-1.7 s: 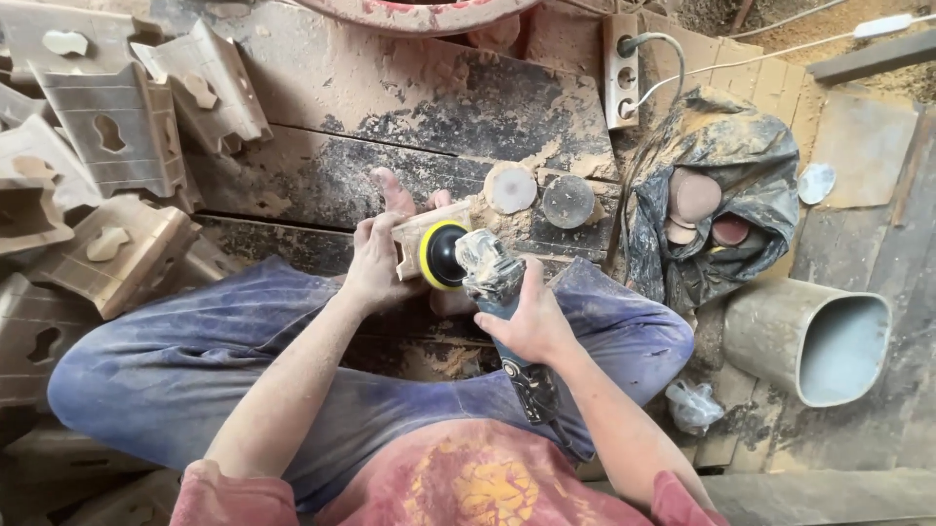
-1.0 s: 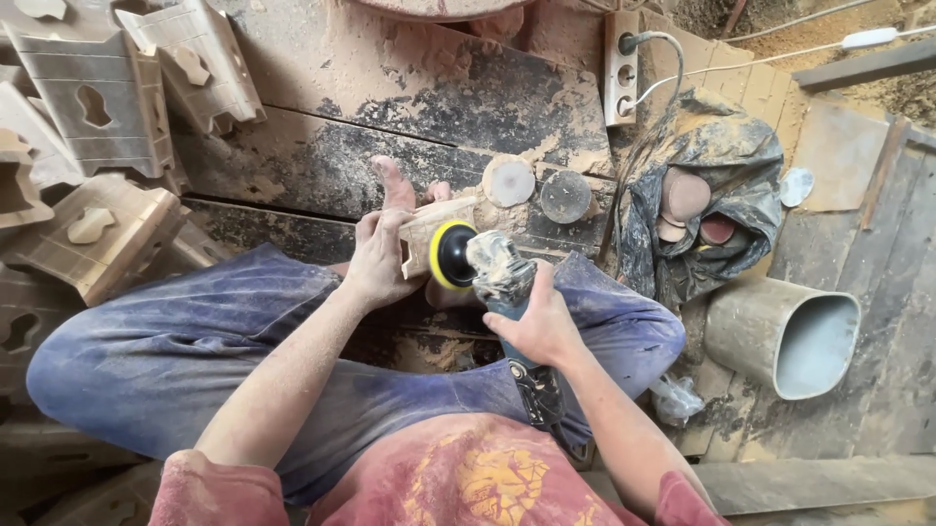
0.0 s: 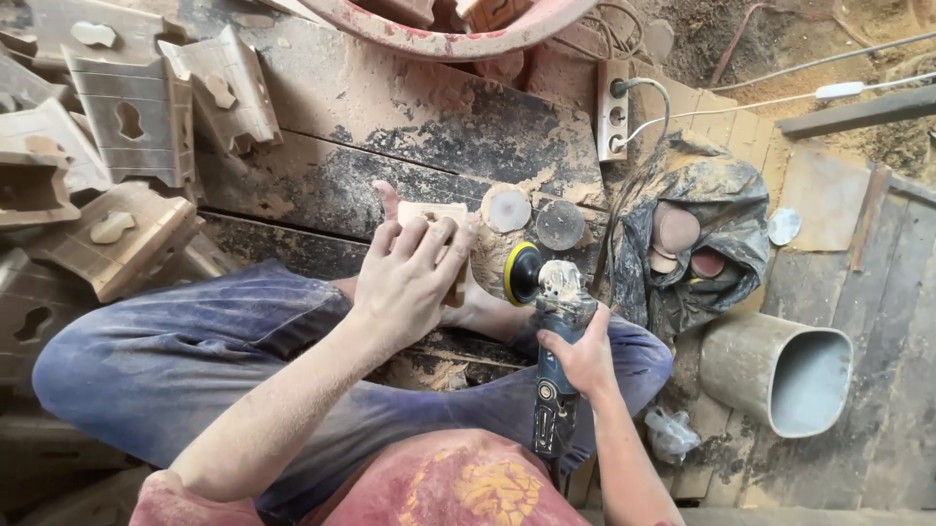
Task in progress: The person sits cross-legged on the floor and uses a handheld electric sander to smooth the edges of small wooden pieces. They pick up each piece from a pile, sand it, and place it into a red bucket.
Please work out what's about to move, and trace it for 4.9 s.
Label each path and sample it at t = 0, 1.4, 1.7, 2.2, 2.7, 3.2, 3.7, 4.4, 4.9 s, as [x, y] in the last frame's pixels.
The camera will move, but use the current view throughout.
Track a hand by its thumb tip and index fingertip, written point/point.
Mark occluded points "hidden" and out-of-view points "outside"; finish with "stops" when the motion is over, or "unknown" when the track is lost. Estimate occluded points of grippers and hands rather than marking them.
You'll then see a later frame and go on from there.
handheld electric sander with yellow pad: [560, 314] [572, 319] [572, 316] [571, 316] [576, 314] [577, 319] [556, 318] [503, 296] [486, 300]
hollow tapered wooden piece: [434, 245] [456, 315] [451, 320] [448, 241] outside outside stops
hollow tapered wooden piece: [135, 121] [135, 121] [135, 121] [135, 121] [135, 121] [155, 133] [444, 252] [423, 256] [420, 257]
left hand: [456, 289]/[472, 227] [389, 295]/[467, 215] [388, 297]/[467, 219] [382, 218]/[432, 152] outside [183, 91]/[154, 91] [438, 264]/[420, 248] [427, 281]/[421, 268] [422, 289]/[412, 291]
right hand: [540, 330]/[585, 305] [546, 329]/[595, 303] [552, 334]/[595, 308] [551, 332]/[590, 310] [559, 329]/[596, 307] [558, 335]/[595, 312] [526, 340]/[578, 303] [483, 329]/[524, 279] [467, 333]/[509, 284]

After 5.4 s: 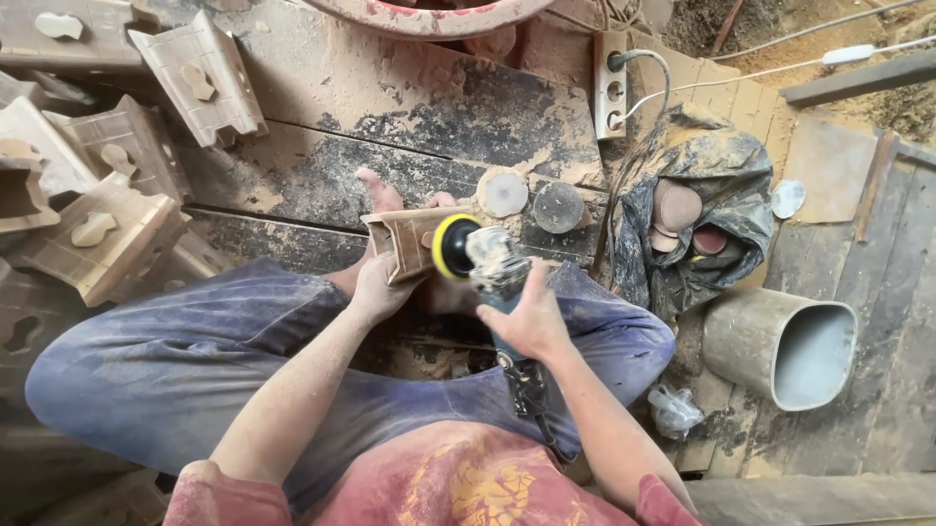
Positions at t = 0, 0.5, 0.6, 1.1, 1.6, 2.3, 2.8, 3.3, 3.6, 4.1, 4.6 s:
handheld electric sander with yellow pad: [502, 278] [512, 276] [513, 274] [509, 268] [507, 270] [568, 292] [576, 288] [575, 288] [576, 290] [578, 303] [559, 292]
hollow tapered wooden piece: [415, 241] [417, 242] [417, 241] [416, 239] [415, 241] [431, 301] [518, 409] [521, 415] [512, 406] [447, 243] [459, 245]
left hand: [422, 271]/[414, 273] [421, 273]/[411, 274] [423, 272]/[413, 273] [425, 271]/[414, 272] [429, 273]/[414, 272] [437, 335]/[447, 304] [430, 290]/[460, 330] [426, 281]/[514, 303] [420, 276]/[503, 302] [476, 198]/[445, 214] [439, 286]/[450, 189]
right hand: [476, 312]/[520, 264] [490, 303]/[536, 262] [492, 304]/[539, 265] [488, 297]/[535, 257] [482, 298]/[527, 256] [542, 304]/[591, 280] [549, 306]/[598, 284] [548, 308]/[595, 286] [546, 312]/[595, 288] [553, 319]/[601, 294] [530, 315]/[578, 283]

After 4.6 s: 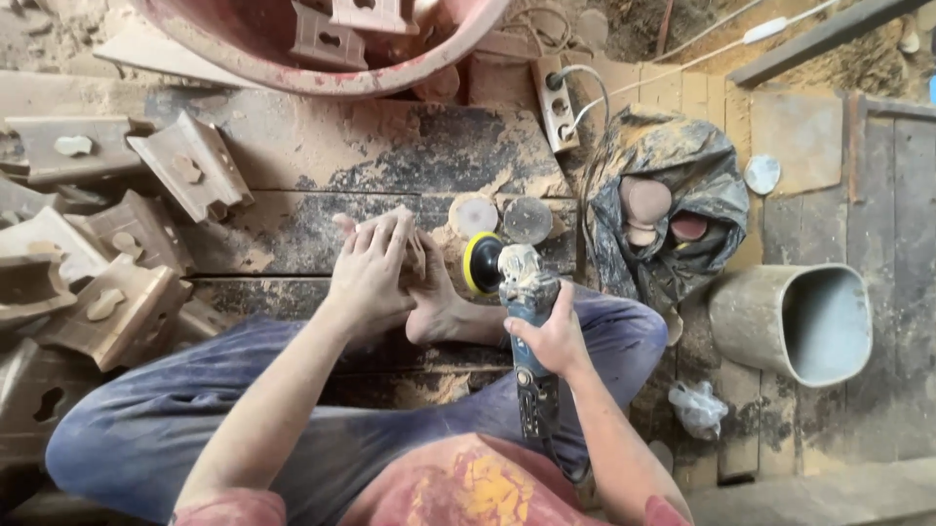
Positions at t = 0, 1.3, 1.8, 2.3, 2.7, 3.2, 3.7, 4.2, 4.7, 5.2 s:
handheld electric sander with yellow pad: [528, 295] [455, 293] [452, 295] [452, 293] [488, 282] [522, 294] [519, 296] [516, 293] [520, 296] [512, 291]
hollow tapered wooden piece: [407, 260] [388, 264] [387, 263] [388, 261] [385, 258] [364, 253] [347, 255] [328, 252] [395, 252] [407, 268]
left hand: [413, 308]/[407, 217] [386, 306]/[361, 249] [385, 305]/[363, 251] [384, 302]/[364, 247] [395, 296]/[363, 269] [360, 287]/[319, 224] [426, 241]/[458, 225] [385, 241]/[424, 221] [435, 330]/[427, 299] [420, 327]/[444, 287]
right hand: [502, 321]/[547, 283] [444, 325]/[476, 274] [442, 326]/[474, 274] [444, 324]/[475, 274] [471, 307]/[523, 258] [502, 315]/[563, 275] [498, 323]/[543, 285] [500, 324]/[542, 282] [498, 319]/[542, 287] [489, 316]/[536, 277]

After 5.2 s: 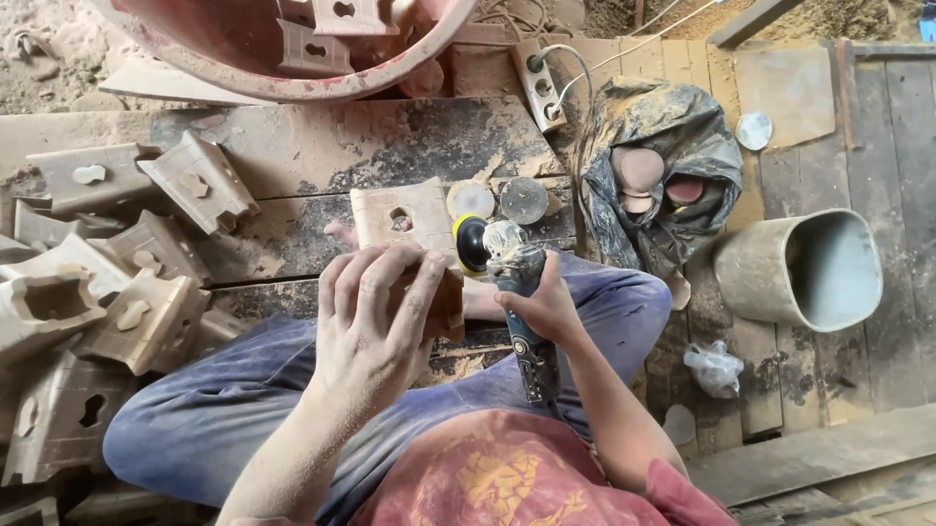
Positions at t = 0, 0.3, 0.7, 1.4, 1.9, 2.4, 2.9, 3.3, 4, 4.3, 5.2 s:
handheld electric sander with yellow pad: [516, 272] [517, 271] [518, 272] [515, 257] [521, 265] [532, 254] [463, 281] [472, 274] [461, 279] [484, 265] [544, 260]
hollow tapered wooden piece: [407, 245] [406, 248] [400, 255] [407, 311] [401, 341] [395, 251] [389, 253] [389, 253] [391, 252] [392, 254] [369, 325]
left hand: [426, 303]/[442, 256] [423, 313]/[445, 265] [424, 307]/[453, 270] [337, 313]/[362, 221] [349, 325]/[315, 202] [410, 289]/[366, 241] [409, 294]/[367, 249] [411, 291]/[366, 250] [410, 296]/[367, 249] [407, 293]/[362, 249] [306, 270]/[293, 218]
right hand: [497, 298]/[539, 256] [497, 296]/[538, 255] [494, 297]/[539, 252] [501, 287]/[538, 260] [504, 289]/[546, 251] [512, 281]/[554, 240] [456, 317]/[484, 262] [460, 303]/[489, 257] [452, 312]/[480, 261] [469, 294]/[501, 247] [526, 281]/[569, 248]

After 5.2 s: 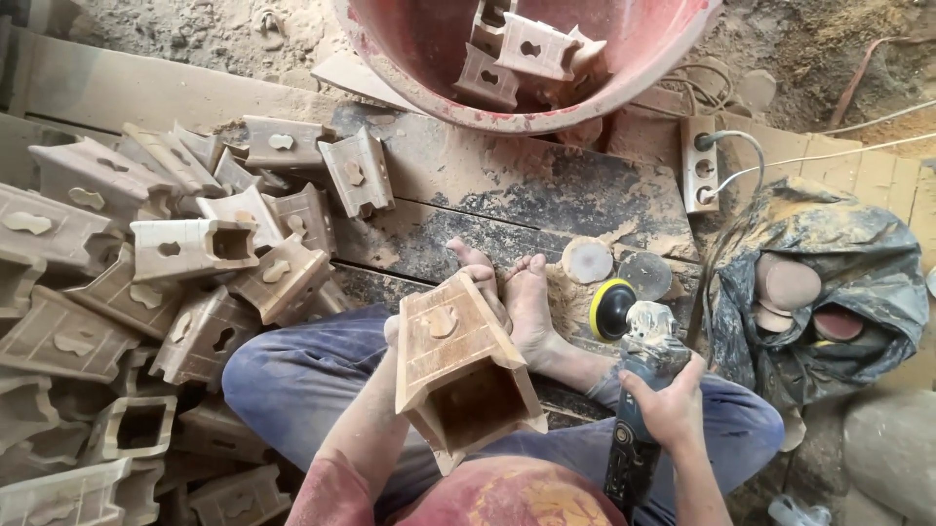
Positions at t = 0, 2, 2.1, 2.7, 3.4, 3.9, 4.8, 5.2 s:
handheld electric sander with yellow pad: [649, 358] [637, 340] [632, 345] [616, 351] [589, 331] [548, 335] [544, 337] [569, 331]
hollow tapered wooden piece: [461, 365] [453, 86] stops
hollow tapered wooden piece: [357, 172] [388, 198] [410, 215] [509, 300] [500, 295] stops
left hand: [423, 294]/[426, 239] [401, 207]/[371, 193] [416, 215]/[392, 205] [502, 332]/[494, 295] [515, 326]/[500, 313] [500, 329]/[493, 326] [500, 330]/[488, 323] [514, 320]/[495, 316]
right hand: [624, 374]/[681, 354] [603, 369]/[666, 334] [606, 366]/[664, 335] [587, 377]/[644, 341] [567, 355]/[616, 317] [529, 368]/[571, 323] [526, 372]/[567, 329] [548, 359]/[593, 324]

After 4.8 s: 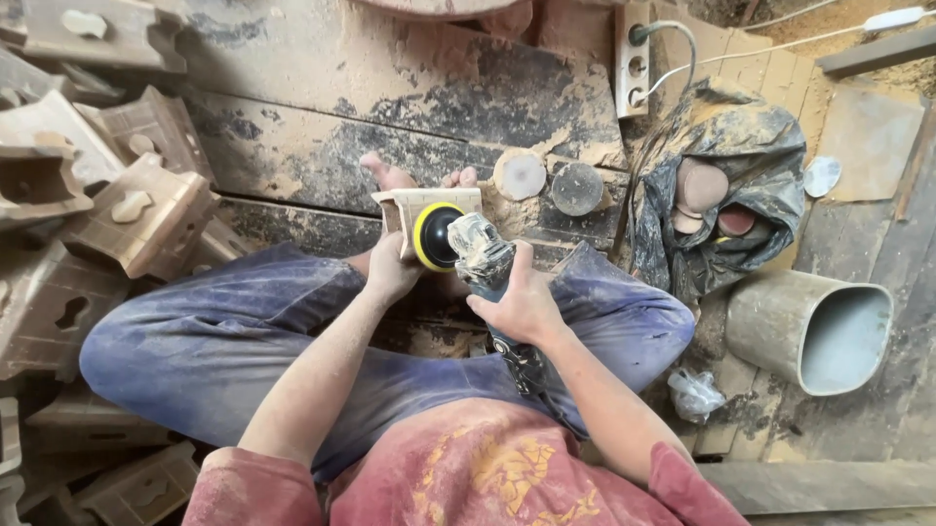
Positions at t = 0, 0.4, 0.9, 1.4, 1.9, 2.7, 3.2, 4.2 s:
handheld electric sander with yellow pad: [487, 263] [513, 254] [493, 259] [487, 262] [512, 257] [495, 257] [570, 262] [558, 253]
hollow tapered wooden piece: [426, 224] [426, 221] [426, 221] [424, 220] [428, 219] [426, 216] [419, 208] [438, 202]
left hand: [433, 257]/[419, 250] [449, 246]/[428, 243] [442, 249]/[423, 247] [437, 251]/[423, 251] [445, 250]/[428, 246] [445, 249]/[428, 246] [433, 241]/[440, 209] [457, 241]/[429, 209]
right hand: [471, 303]/[510, 252] [493, 286]/[536, 245] [474, 297]/[516, 247] [470, 299]/[511, 251] [489, 288]/[534, 246] [471, 292]/[517, 245] [544, 279]/[591, 258] [535, 278]/[582, 243]

